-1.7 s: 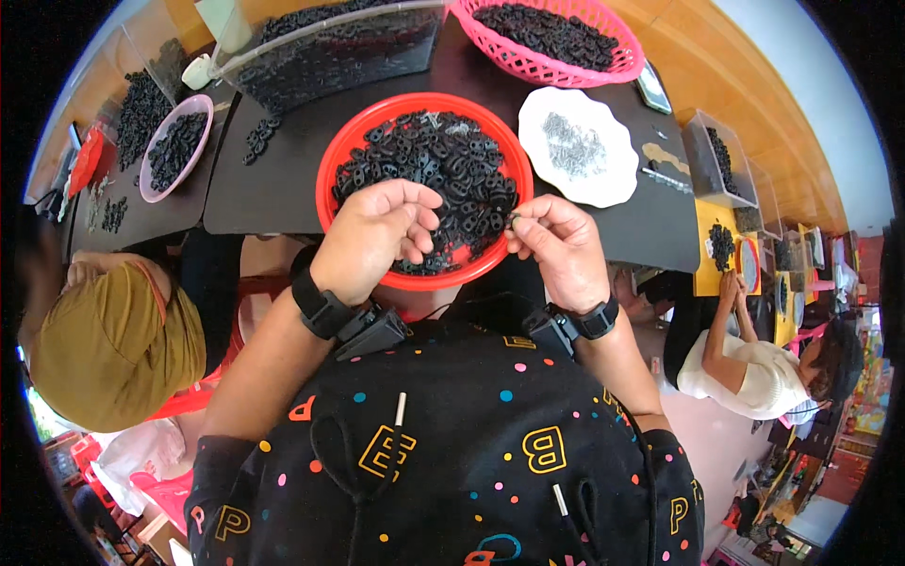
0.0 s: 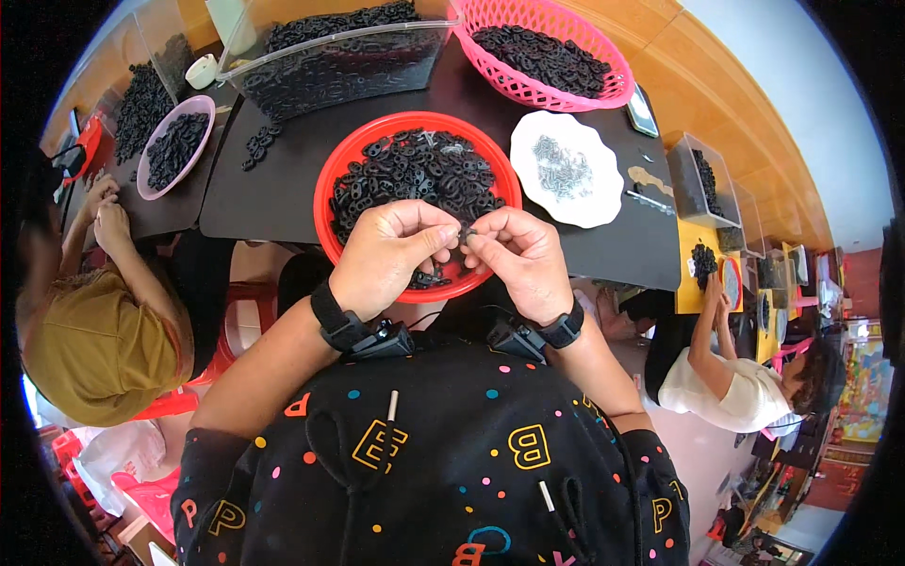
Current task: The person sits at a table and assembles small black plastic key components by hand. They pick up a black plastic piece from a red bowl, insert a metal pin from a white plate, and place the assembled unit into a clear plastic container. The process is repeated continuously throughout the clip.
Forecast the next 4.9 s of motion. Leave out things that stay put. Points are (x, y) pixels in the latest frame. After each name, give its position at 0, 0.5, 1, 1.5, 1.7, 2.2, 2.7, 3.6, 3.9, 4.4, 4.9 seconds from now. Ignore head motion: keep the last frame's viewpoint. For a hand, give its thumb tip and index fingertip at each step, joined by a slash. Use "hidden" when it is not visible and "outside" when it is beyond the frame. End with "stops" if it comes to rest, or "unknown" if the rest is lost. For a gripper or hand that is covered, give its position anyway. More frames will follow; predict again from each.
small black plastic insert: (465, 233) (465, 238) (466, 239) (461, 240) (467, 230) (470, 233) (474, 236) (471, 237) (467, 236) (497, 220) (517, 219)
small metal pin: hidden hidden hidden hidden hidden hidden hidden (468, 237) (464, 236) (489, 215) (511, 213)
left hand: (450, 229)/(456, 231) (450, 230)/(455, 233) (452, 237)/(458, 241) (451, 236)/(456, 241) (459, 236)/(462, 222) (462, 233)/(466, 246) (460, 233)/(465, 239) (461, 233)/(461, 242) (459, 233)/(462, 237) (411, 263)/(406, 249) (414, 247)/(406, 240)
right hand: (472, 240)/(470, 235) (470, 245)/(470, 241) (469, 249)/(470, 245) (464, 249)/(464, 249) (472, 247)/(474, 243) (484, 259)/(479, 239) (478, 246)/(476, 239) (476, 244)/(473, 247) (474, 241)/(472, 243) (505, 224)/(500, 224) (525, 224)/(519, 223)

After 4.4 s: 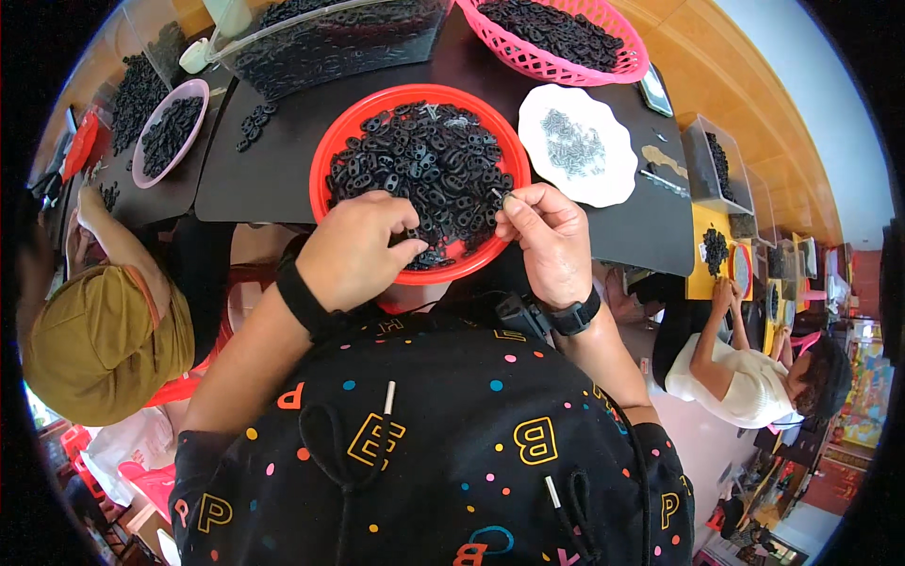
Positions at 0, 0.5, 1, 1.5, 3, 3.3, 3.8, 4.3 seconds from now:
small black plastic insert: (503, 198) (525, 197) (486, 207) (482, 216) (490, 209) (486, 210) stops
black oval plastic shell: hidden hidden (439, 217) (460, 218) (474, 212) (470, 212) (437, 207) (452, 201)
small metal pin: (495, 192) (518, 190) (477, 201) (473, 213) hidden hidden (475, 204) (471, 205)
left hand: (412, 243)/(406, 228) (415, 226)/(406, 219) (442, 221)/(452, 198) (460, 228)/(464, 218) (464, 222)/(466, 213) (458, 213)/(465, 203) (433, 202)/(447, 189) (442, 201)/(452, 184)
right hand: (512, 203)/(506, 202) (533, 202)/(526, 201) (497, 211)/(490, 211) (488, 219)/(482, 214) (498, 214)/(489, 208) (491, 216)/(487, 210) stops

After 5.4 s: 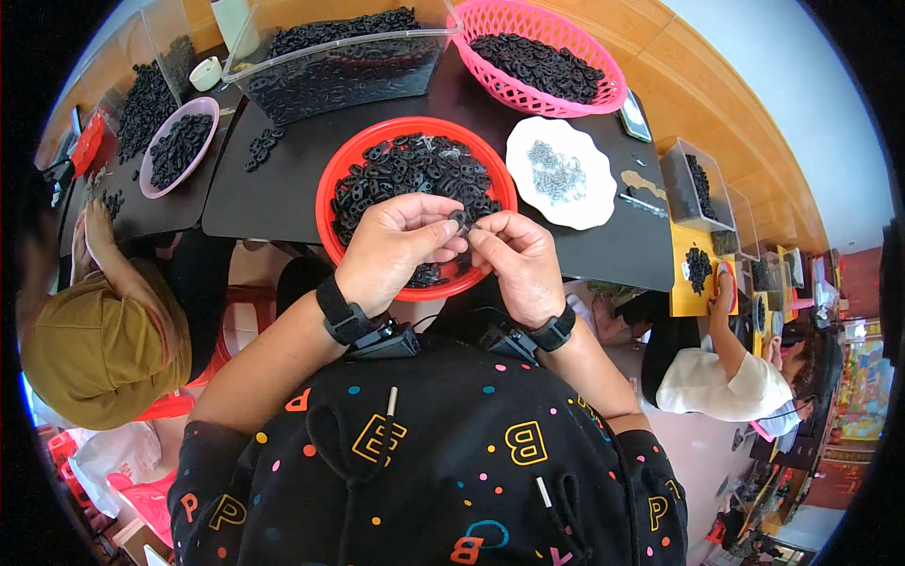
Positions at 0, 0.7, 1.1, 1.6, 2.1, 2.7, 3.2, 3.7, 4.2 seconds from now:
black oval plastic shell: (460, 222) (461, 223) (465, 226) (468, 220) (471, 221) (463, 247) (467, 253) (467, 255) (459, 246)
left hand: (450, 223)/(458, 209) (450, 222)/(458, 214) (453, 223)/(461, 216) (456, 222)/(462, 213) (460, 222)/(467, 214) (453, 237)/(458, 234) (457, 247)/(458, 246) (459, 252)/(457, 251) (450, 240)/(448, 242)
right hand: (476, 233)/(472, 234) (473, 231)/(466, 233) (476, 233)/(471, 238) (481, 231)/(474, 235) (481, 231)/(476, 236) (462, 265)/(461, 228) (461, 267)/(464, 236) (462, 266)/(467, 242) (452, 259)/(458, 234)

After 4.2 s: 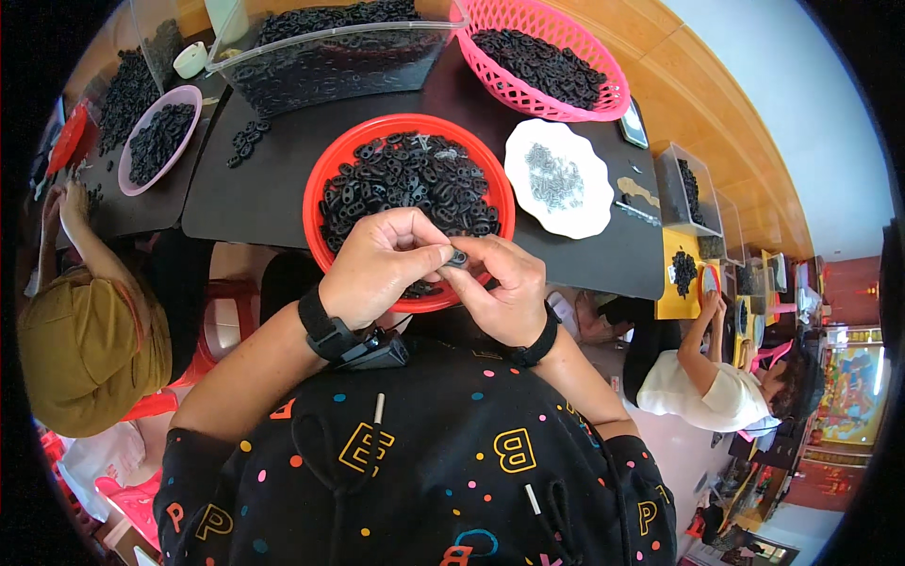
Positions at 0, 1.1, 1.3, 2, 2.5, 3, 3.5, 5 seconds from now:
black oval plastic shell: (457, 258) (446, 273) hidden hidden hidden hidden hidden hidden
left hand: (448, 251)/(446, 253) (374, 201)/(390, 192) (296, 180)/(309, 167) (322, 181)/(323, 162) (325, 188)/(334, 165) (322, 190)/(334, 178) (320, 190)/(330, 184) (316, 183)/(326, 173)
right hand: (449, 270)/(456, 245) (442, 288)/(440, 262) (504, 208)/(504, 191) (581, 253)/(574, 251) (584, 253)/(578, 252) (584, 255)/(578, 253) (576, 258)/(572, 254) (491, 237)/(494, 231)

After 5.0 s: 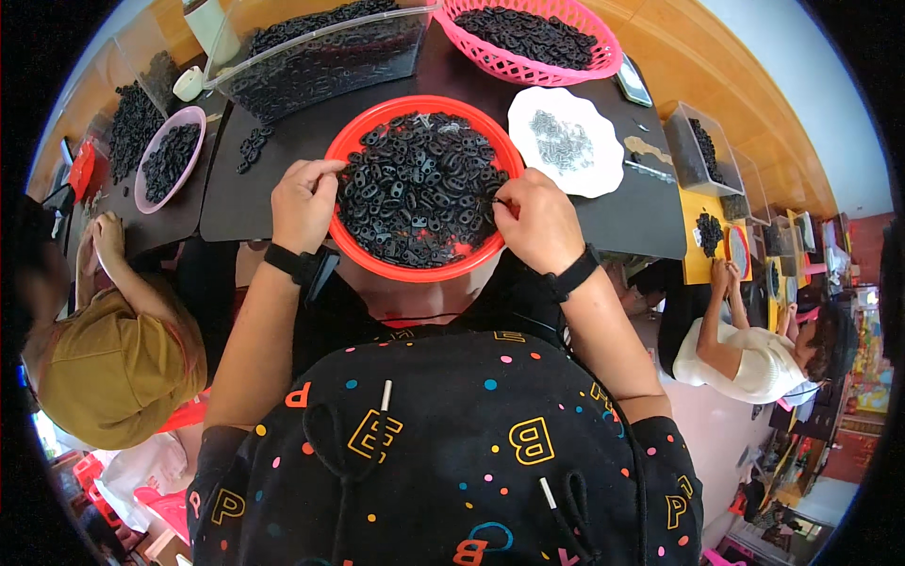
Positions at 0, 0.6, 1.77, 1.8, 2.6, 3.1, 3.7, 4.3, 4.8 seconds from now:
black oval plastic shell: (496, 202) hidden (468, 217) (470, 218) (488, 216) hidden hidden hidden hidden
left hand: (329, 173)/(338, 164) (456, 203)/(474, 202) (457, 208)/(476, 200) (458, 210)/(477, 201) (463, 218)/(479, 212) (436, 219)/(445, 207) (455, 233)/(458, 216) (441, 227)/(439, 216) (459, 246)/(459, 235)
right hand: (504, 206)/(507, 200) (481, 209)/(472, 193) (473, 235)/(464, 203) (475, 236)/(466, 205) (486, 233)/(484, 205) (508, 200)/(503, 189) (507, 193)/(504, 188) (494, 204)/(495, 204) (504, 193)/(503, 192)

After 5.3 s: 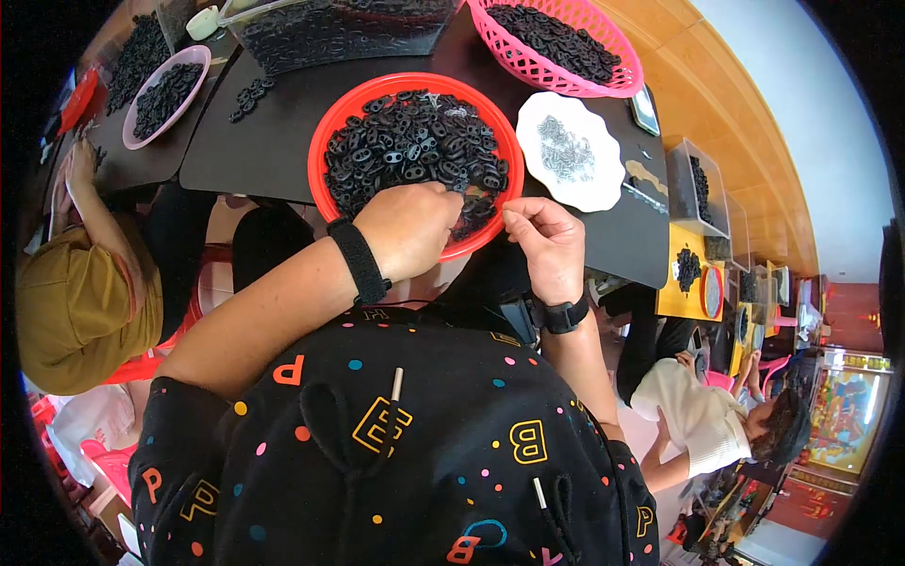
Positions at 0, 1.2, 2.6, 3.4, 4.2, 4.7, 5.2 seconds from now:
small black plastic insert: hidden (469, 229) (436, 207) (435, 201) (459, 213) hidden hidden
black oval plastic shell: hidden hidden (463, 201) (479, 197) (470, 213) (472, 209) (503, 196)
left hand: (444, 227)/(442, 221) (456, 239)/(466, 213) (427, 208)/(435, 200) (433, 202)/(435, 202) (459, 222)/(462, 214) (464, 207)/(462, 224) (459, 194)/(457, 199)
right hand: (508, 215)/(505, 208) (481, 231)/(476, 230) (475, 210)/(478, 197) (476, 204)/(479, 194) (472, 223)/(472, 215) (479, 220)/(481, 215) (513, 202)/(515, 189)

